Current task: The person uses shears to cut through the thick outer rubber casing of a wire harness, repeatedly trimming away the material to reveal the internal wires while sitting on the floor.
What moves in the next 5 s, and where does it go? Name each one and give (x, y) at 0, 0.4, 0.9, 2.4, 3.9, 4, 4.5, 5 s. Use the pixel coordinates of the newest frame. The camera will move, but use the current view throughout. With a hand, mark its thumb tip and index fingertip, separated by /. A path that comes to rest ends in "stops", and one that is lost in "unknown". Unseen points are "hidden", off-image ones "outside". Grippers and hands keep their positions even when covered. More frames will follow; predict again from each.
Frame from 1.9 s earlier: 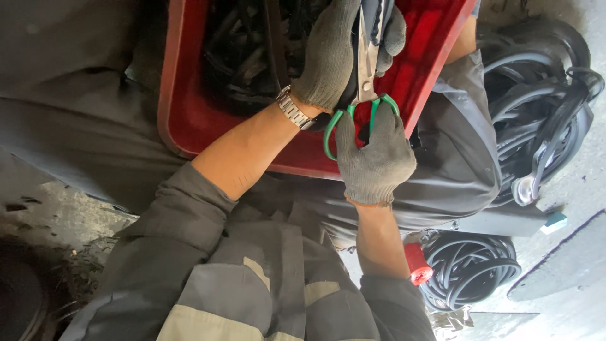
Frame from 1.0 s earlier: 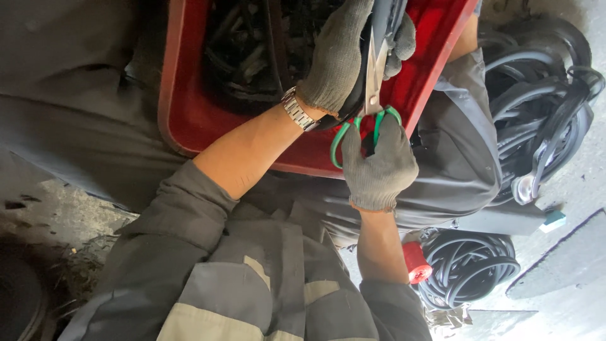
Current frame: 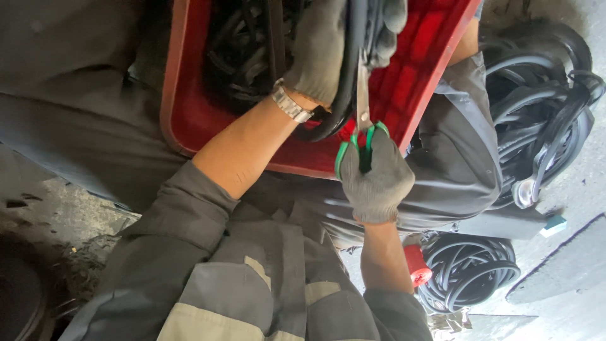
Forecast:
green-handled shears: (364, 119) (360, 140) (362, 131) (380, 95) (411, 37) (419, 23) (418, 76) (389, 131)
long black rubber casing: (356, 52) (363, 47) (362, 48) (366, 52) (381, 56) (385, 51) (388, 43) (381, 49)
left hand: outside/(374, 13) outside/(373, 20) outside/(378, 18) (355, 1)/(386, 29) outside/(413, 15) outside/(419, 16) (353, 9)/outside (375, 3)/outside
right hand: (353, 138)/(368, 133) (350, 160)/(364, 146) (348, 150)/(367, 147) (361, 123)/(384, 123) (404, 78)/(423, 92) (419, 69)/(428, 80) (397, 102)/(397, 90) (366, 160)/(367, 148)

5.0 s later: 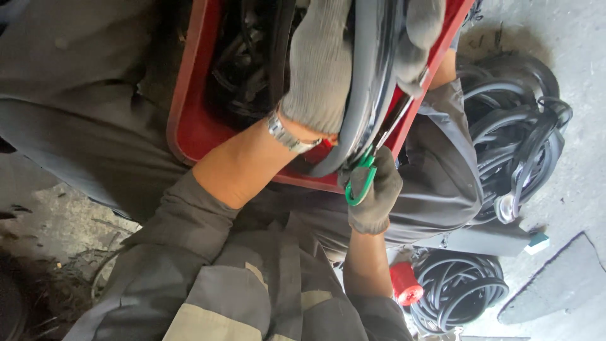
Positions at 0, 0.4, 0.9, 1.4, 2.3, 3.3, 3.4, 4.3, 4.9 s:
green-handled shears: (381, 140) (369, 158) (357, 135) (382, 140) (369, 168) (354, 147) stops
long black rubber casing: (373, 66) (365, 59) (364, 55) (367, 65) (381, 66) (359, 66) stops
left hand: (368, 27)/outside outside/(389, 46) (348, 3)/(386, 48) (350, 2)/(385, 49) (372, 36)/(380, 16) (341, 9)/(370, 28) (343, 8)/(374, 27) (350, 12)/(379, 37) (348, 16)/(374, 35)
right hand: (360, 166)/(361, 156) (353, 172)/(369, 162) (341, 155)/(367, 143) (365, 162)/(365, 148) (356, 186)/(369, 176) (342, 164)/(360, 160) (342, 163)/(360, 159) (350, 165)/(370, 150) (344, 162)/(364, 153)

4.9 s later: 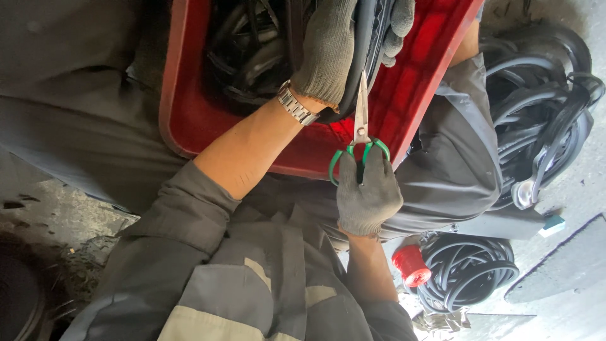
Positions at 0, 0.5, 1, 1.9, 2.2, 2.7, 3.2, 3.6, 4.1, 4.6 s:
green-handled shears: (361, 134) (360, 128) (363, 123) (372, 110) (384, 99) (409, 121) (359, 151) (356, 144) (352, 147) (355, 139)
long black rubber casing: (368, 45) (367, 44) (370, 41) (373, 39) (383, 41) (384, 49) (366, 51) (352, 49) stops
left hand: outside/(382, 7) outside/(383, 8) outside/(385, 9) outside/(403, 22) outside/(404, 40) outside/(414, 26) outside/(371, 3) outside outside outside/(365, 2)
right hand: (347, 152)/(369, 142) (344, 144)/(369, 137) (347, 141)/(372, 136) (352, 132)/(378, 129) (365, 121)/(386, 122) (400, 145)/(409, 131) (358, 173)/(370, 157) (346, 166)/(364, 153) (342, 168)/(362, 153) (342, 157)/(362, 150)

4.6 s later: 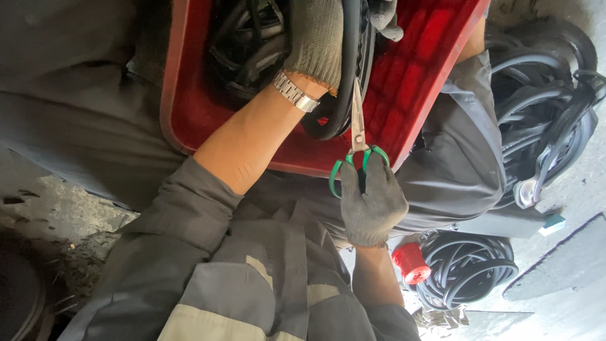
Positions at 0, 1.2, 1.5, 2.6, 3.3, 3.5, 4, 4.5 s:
green-handled shears: (359, 141) (370, 118) (388, 108) (374, 142) (380, 124) (384, 118) (403, 96) (419, 77)
long black rubber casing: (355, 52) (360, 51) (377, 50) (380, 55) (378, 53) (379, 52) (388, 55) (393, 52)
left hand: outside/(370, 3) outside/(389, 16) outside/(401, 25) (364, 3)/(410, 14) (367, 1)/(412, 16) (368, 1)/(412, 20) (379, 1)/(422, 23) outside/(420, 21)
right hand: (345, 160)/(365, 153) (357, 142)/(378, 133) (372, 137)/(395, 124) (360, 163)/(378, 157) (363, 149)/(381, 143) (369, 145)/(387, 138) (385, 129)/(414, 117) (406, 117)/(425, 115)

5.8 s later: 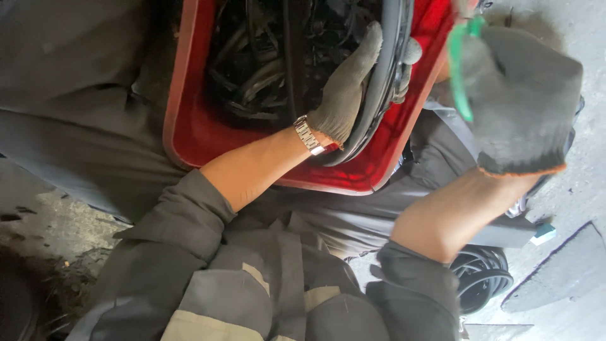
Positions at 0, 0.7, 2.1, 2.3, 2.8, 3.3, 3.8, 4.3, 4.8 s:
green-handled shears: (462, 24) (399, 116) (365, 137) (364, 134) (368, 126) (374, 114) (385, 100) (401, 82) (420, 63)
long black rubber casing: (390, 62) (370, 57) (367, 50) (367, 50) (369, 47) (370, 47) (377, 50) (386, 53) (400, 46)
left hand: (374, 28)/(415, 57) outside outside/(386, 25) outside/(387, 26) outside/(388, 28) outside/(393, 35) (365, 12)/(396, 47) (379, 26)/(404, 39) (385, 38)/(414, 17)
right hand: (479, 56)/(472, 76) (367, 156)/(380, 133) (353, 156)/(369, 152) (352, 153)/(369, 150) (355, 146)/(374, 145) (359, 138)/(380, 133) (368, 126)/(390, 119) (385, 115)/(414, 101) (407, 101)/(430, 92)

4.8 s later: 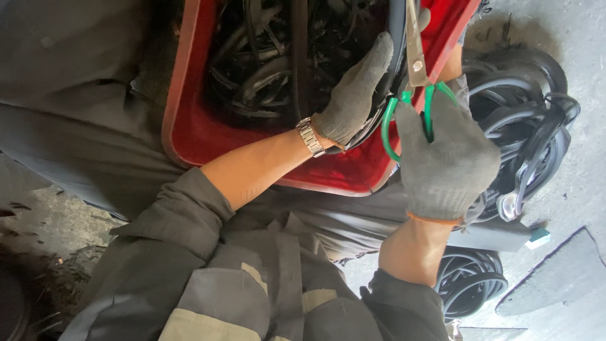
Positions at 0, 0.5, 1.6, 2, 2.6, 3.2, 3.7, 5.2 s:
green-handled shears: (417, 70) (428, 41) (388, 122) (372, 173) (369, 157) (362, 153) (363, 145) (374, 98)
long black rubber casing: (397, 52) (402, 51) (358, 63) (391, 67) (361, 66) stops
left hand: (383, 44)/(411, 23) (386, 56)/(408, 64) outside (363, 34)/outside outside/(378, 28) (333, 13)/(358, 37) (333, 3)/(369, 29) (341, 6)/(382, 51)
right hand: (404, 107)/(427, 99) (422, 81)/(440, 90) (365, 154)/(370, 139) (367, 161)/(377, 143) (365, 180)/(383, 164) (348, 174)/(369, 165) (348, 165)/(367, 159) (361, 128)/(391, 115)

